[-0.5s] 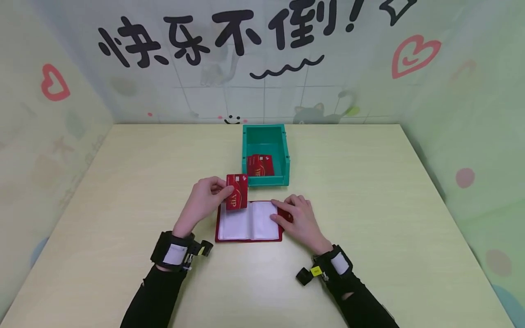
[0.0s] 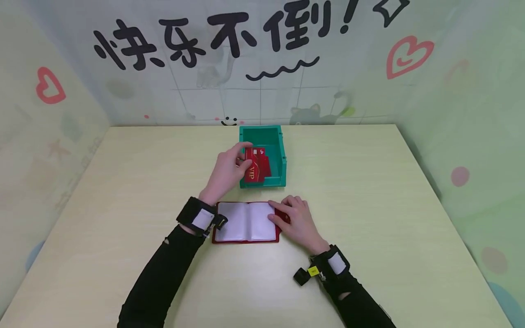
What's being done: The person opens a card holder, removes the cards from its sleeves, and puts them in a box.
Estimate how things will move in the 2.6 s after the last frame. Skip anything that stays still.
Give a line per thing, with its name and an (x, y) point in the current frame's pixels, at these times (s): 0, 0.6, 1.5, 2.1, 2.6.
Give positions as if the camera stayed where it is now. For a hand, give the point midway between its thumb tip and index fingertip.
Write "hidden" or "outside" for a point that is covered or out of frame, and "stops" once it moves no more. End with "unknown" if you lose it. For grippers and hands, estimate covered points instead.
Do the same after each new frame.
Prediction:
left hand: (249, 154) (260, 153) (255, 163) (237, 155) (203, 164)
right hand: (265, 209) (266, 209) (266, 209) (267, 207) (305, 176)

